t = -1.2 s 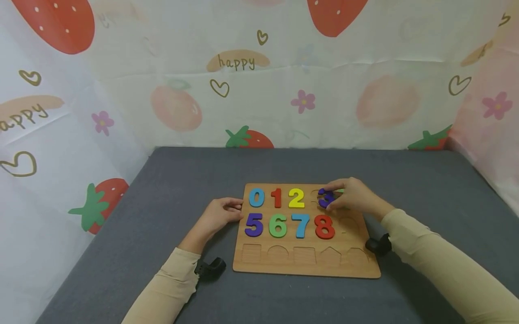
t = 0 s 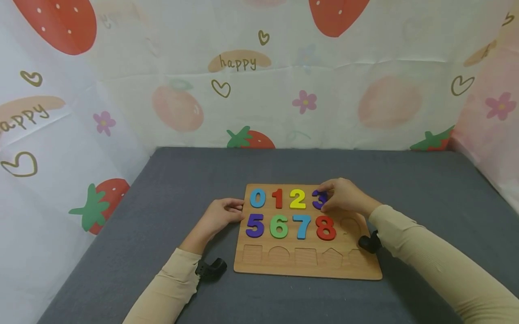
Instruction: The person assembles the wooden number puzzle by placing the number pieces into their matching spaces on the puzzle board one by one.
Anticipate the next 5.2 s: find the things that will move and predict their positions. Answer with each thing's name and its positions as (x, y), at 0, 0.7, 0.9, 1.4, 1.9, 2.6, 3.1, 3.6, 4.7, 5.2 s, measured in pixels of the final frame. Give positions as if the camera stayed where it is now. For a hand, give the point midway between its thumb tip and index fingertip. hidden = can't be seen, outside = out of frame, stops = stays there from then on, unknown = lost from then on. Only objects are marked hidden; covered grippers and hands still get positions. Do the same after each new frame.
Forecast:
yellow number 9 piece: hidden hidden (447, 261) (447, 261) (447, 261) (447, 261) (448, 258) (447, 259) (362, 227) (353, 228)
right hand: (311, 197) (339, 201) (354, 205) (377, 210) (398, 221) (417, 238) (425, 246) (421, 251) (347, 223) (337, 224)

